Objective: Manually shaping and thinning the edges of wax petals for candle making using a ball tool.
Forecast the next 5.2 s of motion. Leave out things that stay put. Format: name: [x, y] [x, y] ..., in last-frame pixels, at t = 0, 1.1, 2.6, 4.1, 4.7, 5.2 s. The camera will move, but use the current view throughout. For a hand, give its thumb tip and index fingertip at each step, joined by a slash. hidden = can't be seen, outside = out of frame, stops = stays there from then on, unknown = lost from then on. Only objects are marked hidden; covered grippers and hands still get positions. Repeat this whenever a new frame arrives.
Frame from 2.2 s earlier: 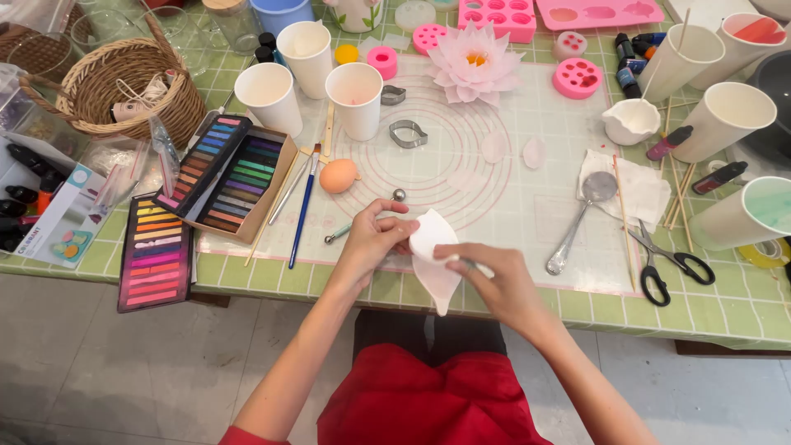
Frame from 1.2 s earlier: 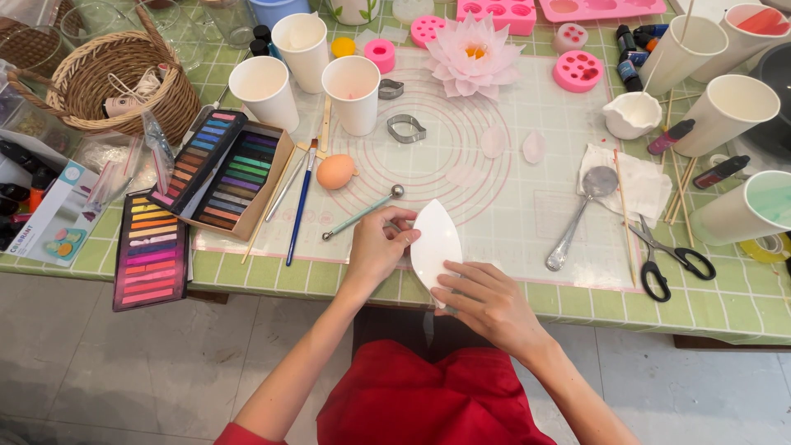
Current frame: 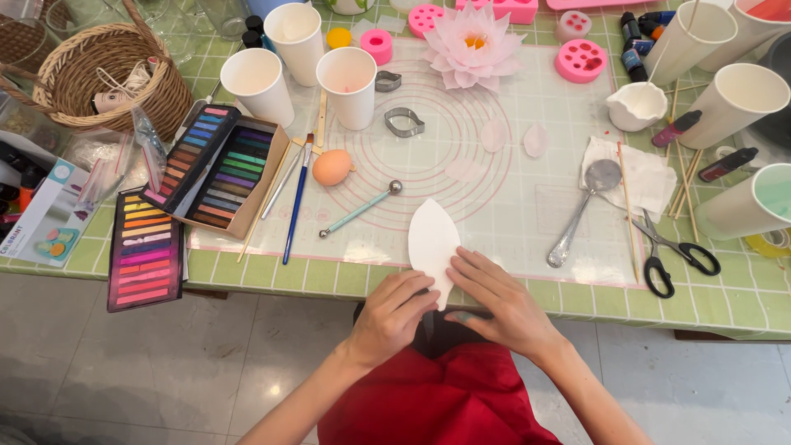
left hand: [431, 304]/[432, 293] [444, 294]/[445, 285] [436, 285]/[439, 267] [422, 268]/[430, 264] [424, 268]/[432, 258] [423, 272]/[433, 250]
right hand: [459, 318]/[450, 270] [462, 305]/[452, 285] [465, 288]/[455, 267] [468, 289]/[452, 244] [468, 276]/[452, 249] [463, 273]/[449, 248]

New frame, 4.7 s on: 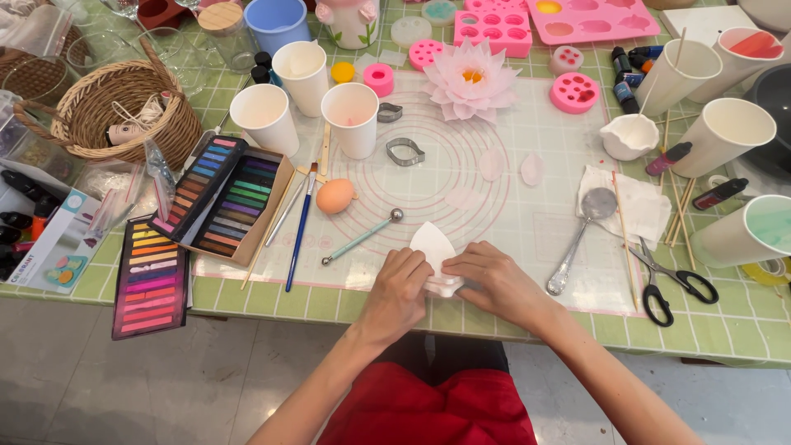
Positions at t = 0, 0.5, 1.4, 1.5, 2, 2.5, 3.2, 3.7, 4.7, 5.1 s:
left hand: [420, 287]/[428, 278] [419, 292]/[428, 270] [426, 291]/[433, 266] [426, 291]/[433, 267] [435, 293]/[436, 271] [432, 289]/[433, 269] [430, 290]/[437, 268] [438, 310]/[441, 273] [455, 344]/[440, 300] [430, 266]/[423, 268]
right hand: [463, 296]/[447, 269] [457, 292]/[444, 268] [456, 296]/[445, 267] [456, 294]/[444, 266] [454, 292]/[444, 266] [453, 290]/[443, 265] [454, 286]/[444, 267] [454, 286]/[446, 269] [471, 305]/[449, 274] [490, 273]/[480, 249]

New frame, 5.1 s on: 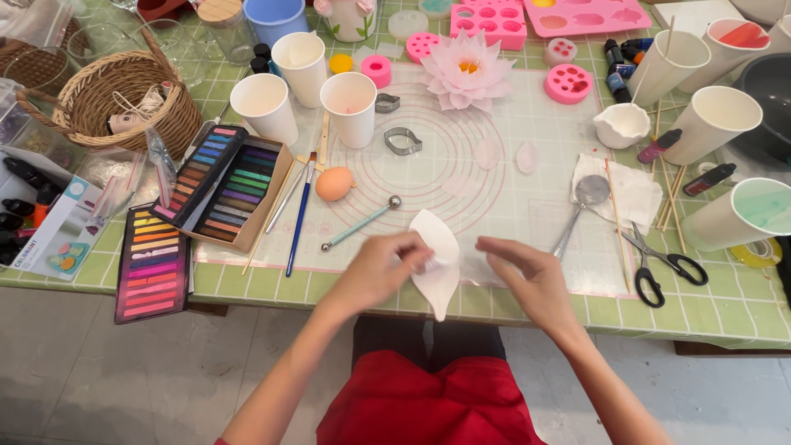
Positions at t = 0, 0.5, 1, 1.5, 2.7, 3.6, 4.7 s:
white leaf-shaped silicone veiner half: [436, 239] [401, 208] [440, 236] [444, 243] [435, 265] [436, 255] [436, 255]
teal ball tool with metal ends: [361, 224] [361, 224] [361, 224] [361, 224] [361, 224] [361, 224] [376, 236]
pale pink wax petal: hidden [406, 203] hidden hidden [476, 265] [494, 254] [518, 269]
left hand: [430, 259]/[423, 262] [367, 179]/[372, 196] [435, 238]/[433, 251] [453, 256]/[447, 269] [425, 229]/[426, 232] [491, 247]/[492, 243] [363, 245]/[358, 241]
right hand: [489, 266]/[479, 242] [467, 268]/[441, 263] [465, 264]/[441, 268] [463, 277]/[447, 280] [487, 268]/[471, 271] [547, 273]/[541, 233] [526, 239]/[496, 210]

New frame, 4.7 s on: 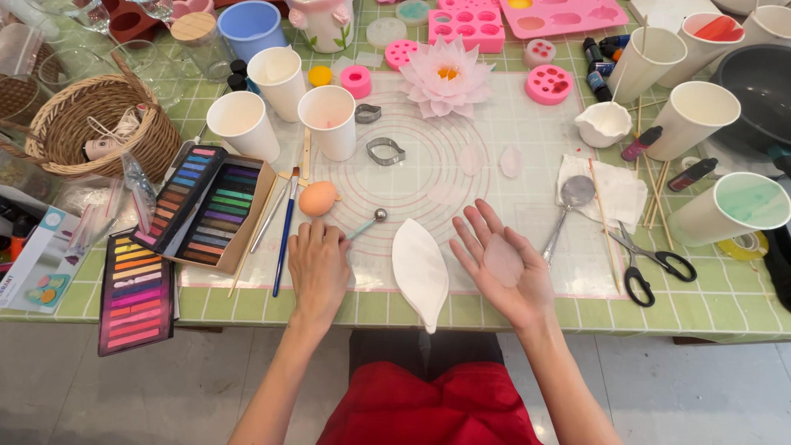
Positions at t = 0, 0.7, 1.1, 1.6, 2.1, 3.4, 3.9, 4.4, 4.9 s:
teal ball tool with metal ends: [356, 234] [477, 273] [474, 265] [473, 259] [471, 254] [472, 278] [473, 267] [480, 269] [473, 258]
left hand: [347, 243]/[341, 238] [464, 282]/[451, 283] [465, 276]/[456, 275] [465, 271]/[452, 278] [461, 265]/[445, 276] [443, 288]/[457, 267] [460, 280]/[452, 272] [468, 277]/[464, 272] [462, 268]/[448, 279]
right hand: [509, 230]/[479, 202] [550, 222]/[482, 209] [558, 224]/[484, 212] [563, 226]/[487, 213] [568, 225]/[488, 208] stops

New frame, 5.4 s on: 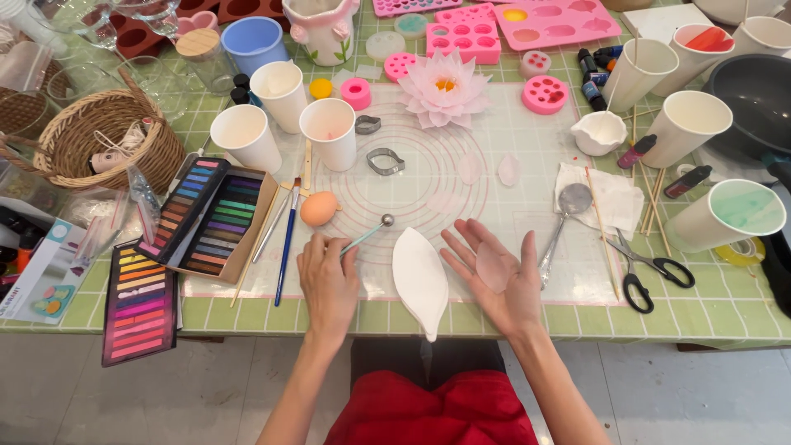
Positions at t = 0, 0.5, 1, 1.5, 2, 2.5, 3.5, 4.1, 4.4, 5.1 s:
teal ball tool with metal ends: [357, 241] [337, 255] stops
pale pink wax petal: [492, 268] [457, 273] [472, 274] [461, 266] [461, 276] [463, 277] [455, 219] [434, 172] [441, 171] [441, 171]
left hand: [356, 250]/[349, 245] [437, 253]/[436, 233] [466, 263]/[454, 260] [445, 247]/[446, 235] [450, 258]/[455, 252] [449, 258]/[453, 255] [457, 196]/[460, 193] [437, 150]/[429, 148] [430, 155]/[427, 148] [444, 203]/[456, 195]
right hand: [538, 230]/[467, 222] [508, 232]/[438, 212] [528, 224]/[455, 204] [470, 260]/[447, 258] [460, 270]/[442, 267] [463, 271]/[445, 268] [502, 263]/[484, 248] [492, 271]/[478, 263] stops

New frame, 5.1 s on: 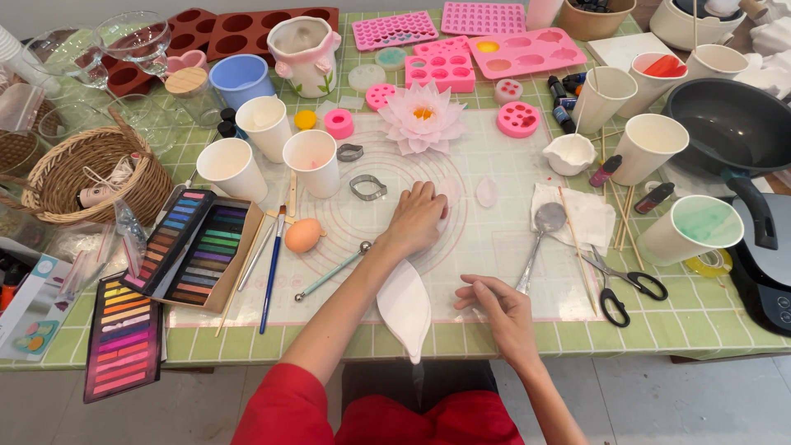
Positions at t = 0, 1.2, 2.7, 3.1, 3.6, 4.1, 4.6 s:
pale pink wax petal: hidden hidden [357, 194] [344, 243] [331, 304] [332, 310] [342, 284]
pale pink wax petal: [486, 192] [486, 181] [396, 150] [469, 142] [468, 158] [468, 161] hidden
left hand: [428, 225]/[440, 216] [400, 198]/[398, 194] [350, 204]/[351, 194] [331, 251]/[330, 239] [314, 307]/[311, 293] [314, 315]/[312, 299] [325, 287]/[326, 276]
right hand: [478, 286]/[463, 279] [476, 206]/[472, 194] [415, 159]/[411, 150] [483, 146]/[478, 144] [474, 159]/[476, 150] [473, 162]/[471, 156] [491, 178]/[489, 171]

